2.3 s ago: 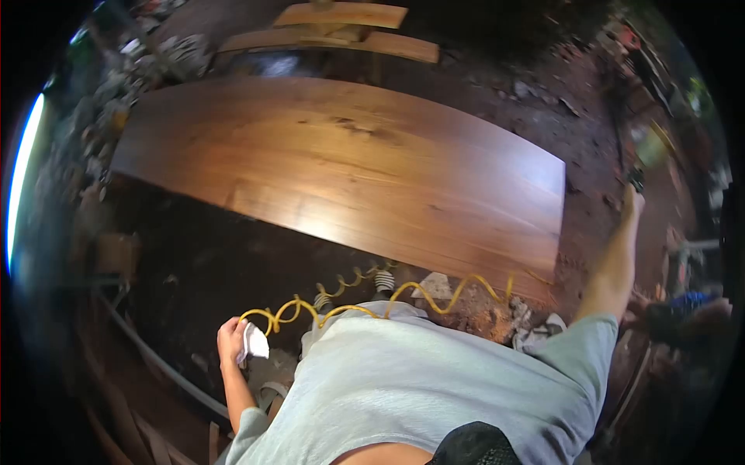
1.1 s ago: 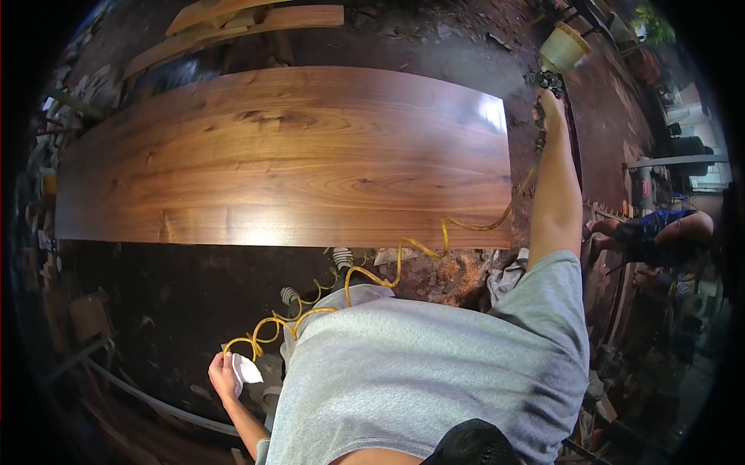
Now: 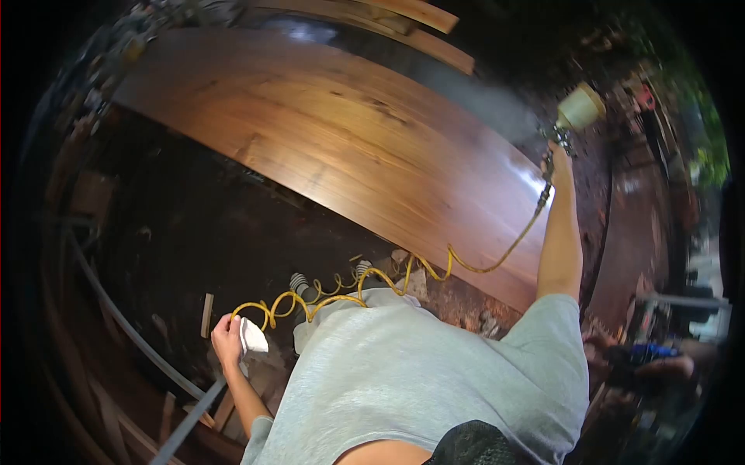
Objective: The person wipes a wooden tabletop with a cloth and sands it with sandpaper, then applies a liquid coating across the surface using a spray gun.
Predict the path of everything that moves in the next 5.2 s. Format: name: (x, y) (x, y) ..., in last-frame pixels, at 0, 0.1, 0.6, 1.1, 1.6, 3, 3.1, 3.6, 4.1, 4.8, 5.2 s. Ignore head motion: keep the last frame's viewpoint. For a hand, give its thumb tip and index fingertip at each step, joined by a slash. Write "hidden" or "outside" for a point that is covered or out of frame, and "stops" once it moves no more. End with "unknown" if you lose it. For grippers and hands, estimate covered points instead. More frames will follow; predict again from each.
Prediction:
spray gun with paint cup: (561, 137) (553, 129) (517, 90) (476, 60) (412, 29) (251, 9) (244, 7) (210, 6) (185, 7) (155, 13) (146, 14)
yellow coiled air hose: (363, 282) (357, 283) (328, 284) (278, 261) (220, 236) (126, 177) (122, 171) (113, 142) (106, 127) (96, 119) (95, 118)
white cloth: (253, 337) (252, 338) (237, 336) (188, 314) (135, 288) (74, 208) (72, 203) (71, 164) (73, 145) stops
left hand: (236, 317)/(234, 317) (234, 319)/(232, 318) (217, 324)/(214, 321) (171, 305)/(170, 301) (120, 281)/(121, 276) (71, 198)/(73, 197) (69, 193)/(71, 192) (71, 155)/(73, 154) (75, 137)/(76, 137) stops
right hand: (549, 140)/(549, 147) (541, 132)/(542, 140) (508, 96)/(508, 106) (468, 65)/(469, 76) (407, 38)/(407, 48) (249, 19)/(249, 24) (242, 16)/(242, 22) (208, 13)/(208, 18) (184, 13)/(183, 18) (154, 18)/(154, 22) (146, 20)/(145, 23)

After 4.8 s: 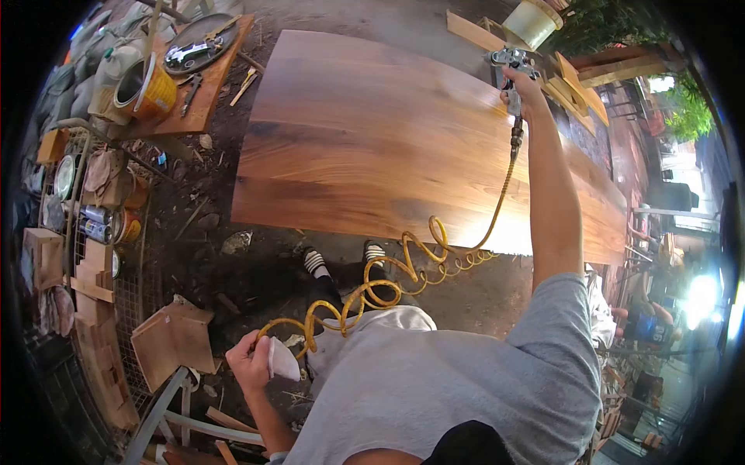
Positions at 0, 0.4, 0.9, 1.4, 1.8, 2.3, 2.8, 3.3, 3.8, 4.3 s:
spray gun with paint cup: (513, 60) (460, 25) outside outside outside outside (552, 76) (610, 130) (548, 77) (291, 9)
yellow coiled air hose: (380, 281) (344, 279) (309, 271) (283, 273) (270, 261) (325, 270) (454, 270) (519, 274) (463, 302) (329, 321)
white cloth: (283, 360) (260, 361) (249, 357) (242, 360) (244, 361) (268, 363) (383, 353) (458, 348) (401, 371) (335, 402)
left hand: (264, 339)/(261, 334) (244, 340)/(242, 335) (233, 338)/(232, 333) (225, 340)/(224, 336) (227, 342)/(226, 338) (252, 341)/(250, 337) (369, 331)/(363, 326) (448, 328)/(441, 323) (388, 355)/(382, 349) (313, 388)/(309, 383)
right hand: (503, 67)/(505, 76) (446, 34)/(450, 44) (371, 4)/(379, 10) outside outside (392, 6)/(399, 14) (540, 77)/(540, 84) (600, 136)/(600, 143) (537, 82)/(535, 92) (276, 15)/(282, 27)

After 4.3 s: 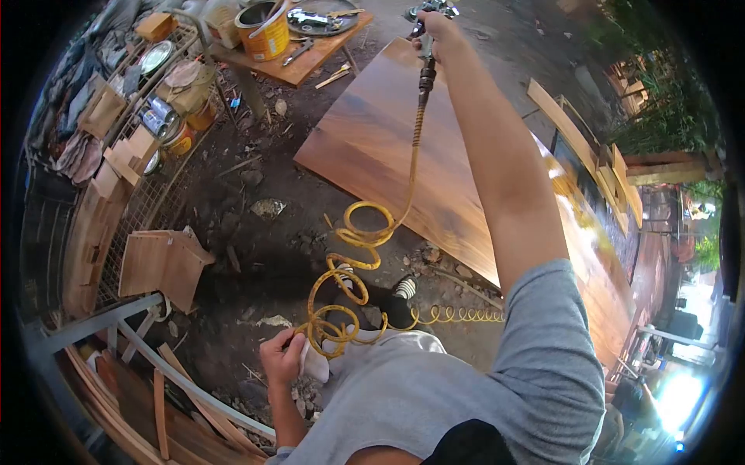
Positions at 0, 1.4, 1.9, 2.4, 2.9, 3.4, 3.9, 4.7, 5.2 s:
spray gun with paint cup: (432, 14) (537, 97) (573, 145) (603, 194) (622, 240) (630, 267) (636, 284) (644, 306) (647, 315)
yellow coiled air hose: (348, 277) (391, 289) (426, 305) (468, 327) (505, 350) (527, 362) (544, 360) (577, 360) (585, 363)
white cloth: (314, 362) (312, 336) (346, 341) (398, 362) (456, 385) (489, 393) (516, 377) (563, 361) (572, 364)
left hand: (299, 337)/(297, 331) (310, 308)/(308, 301) (348, 314)/(346, 307) (403, 336)/(400, 329) (462, 364)/(459, 358) (497, 374)/(493, 369) (523, 361)/(520, 358) (568, 351)/(564, 351) (577, 355)/(572, 355)
right hand: (420, 12)/(419, 23) (523, 96)/(522, 103) (561, 143)/(559, 151) (594, 193)/(592, 200) (613, 238)/(610, 240) (624, 265)/(621, 269) (630, 283)/(627, 286) (640, 306)/(637, 309) (643, 315)/(641, 318)

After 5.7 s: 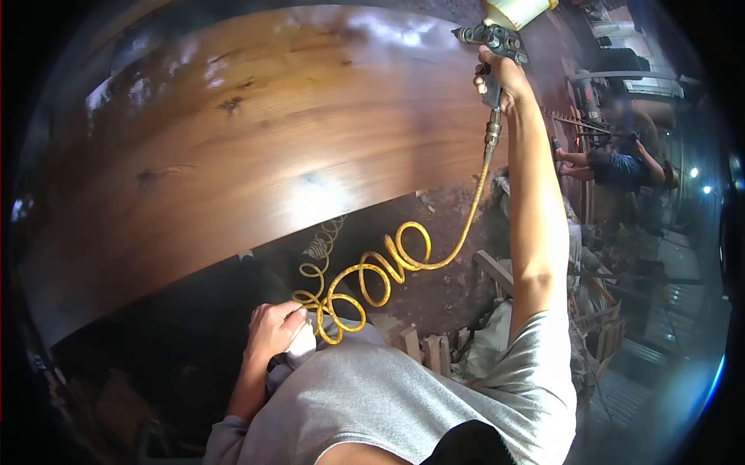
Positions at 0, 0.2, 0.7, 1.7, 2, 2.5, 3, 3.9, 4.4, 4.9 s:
spray gun with paint cup: (496, 42) (508, 45) (510, 48) (512, 63) (518, 72) (528, 75) (540, 80) (560, 99) (544, 97) (523, 92)
yellow coiled air hose: (374, 277) (402, 271) (414, 260) (435, 216) (442, 212) (473, 203) (491, 197) (501, 203) (485, 221) (461, 235)
white cloth: (302, 341) (332, 335) (346, 320) (367, 254) (380, 249) (428, 245) (453, 242) (455, 251) (433, 273) (408, 295)
left hand: (303, 312)/(300, 311) (334, 306)/(331, 304) (351, 292)/(347, 292) (374, 229)/(368, 233) (381, 227)/(375, 231) (423, 227)/(418, 229) (446, 225)/(441, 227) (446, 233)/(441, 235) (424, 257)/(420, 258) (396, 280)/(392, 279)
right hand: (478, 48)/(480, 54) (495, 50)/(495, 57) (498, 55)/(499, 60) (505, 72)/(506, 76) (510, 81)/(511, 84) (522, 82)/(524, 87) (534, 85)/(535, 89) (555, 106)/(554, 111) (541, 103)/(541, 109) (520, 99)/(519, 105)

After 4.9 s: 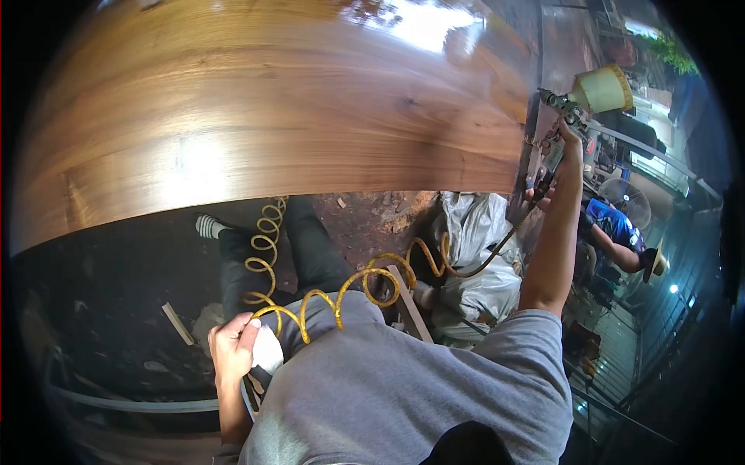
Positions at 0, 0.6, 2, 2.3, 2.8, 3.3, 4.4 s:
spray gun with paint cup: (569, 110) (521, 67) (410, 43) (367, 47) (328, 67) (360, 45) hidden
yellow coiled air hose: (381, 282) (287, 312) (214, 376) (211, 386) (210, 399) (216, 404) (184, 448)
white cloth: (267, 350) (202, 369) (171, 410) (173, 416) (180, 429) (190, 434) (163, 462)
left hand: (255, 323)/(252, 317) (186, 346)/(187, 340) (152, 398)/(151, 390) (154, 404)/(153, 397) (161, 418)/(159, 411) (171, 425)/(168, 419) (144, 450)/(140, 443)
right hand: (560, 117)/(554, 123) (512, 78)/(504, 89) (394, 69)/(388, 98) (342, 88)/(349, 113) (303, 111)/(320, 136) (333, 92)/(341, 116) unknown

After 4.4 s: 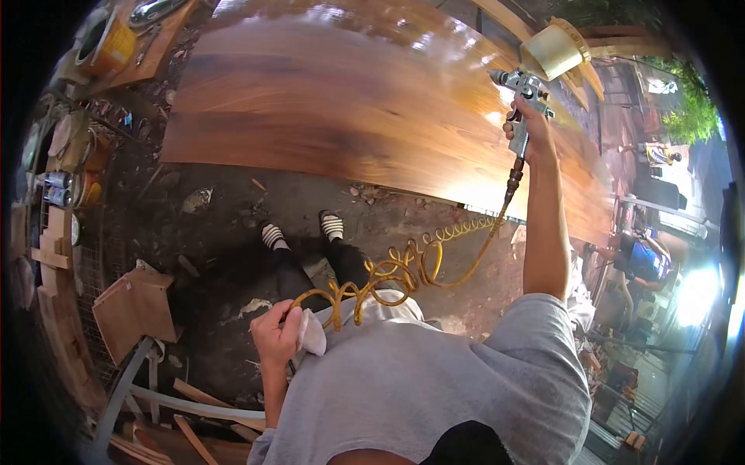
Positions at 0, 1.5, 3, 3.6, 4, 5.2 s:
spray gun with paint cup: (526, 87) (559, 6) (684, 202) (660, 234) (648, 263) (648, 266)
yellow coiled air hose: (388, 282) (327, 416) (396, 441) (448, 415) (479, 406) (547, 362)
white cloth: (311, 334) (290, 452) outside (382, 451) (421, 443) (519, 388)
left hand: (297, 309)/(293, 303) (277, 436)/(275, 426) (338, 450)/(333, 442) (393, 425)/(386, 417) (437, 413)/(430, 405) (529, 370)/(524, 366)
right hand: (514, 96)/(512, 104) (489, 2)/(491, 57) (653, 221)/(620, 222) (642, 239)/(628, 247) (640, 263)/(630, 266) (639, 271)/(635, 271)

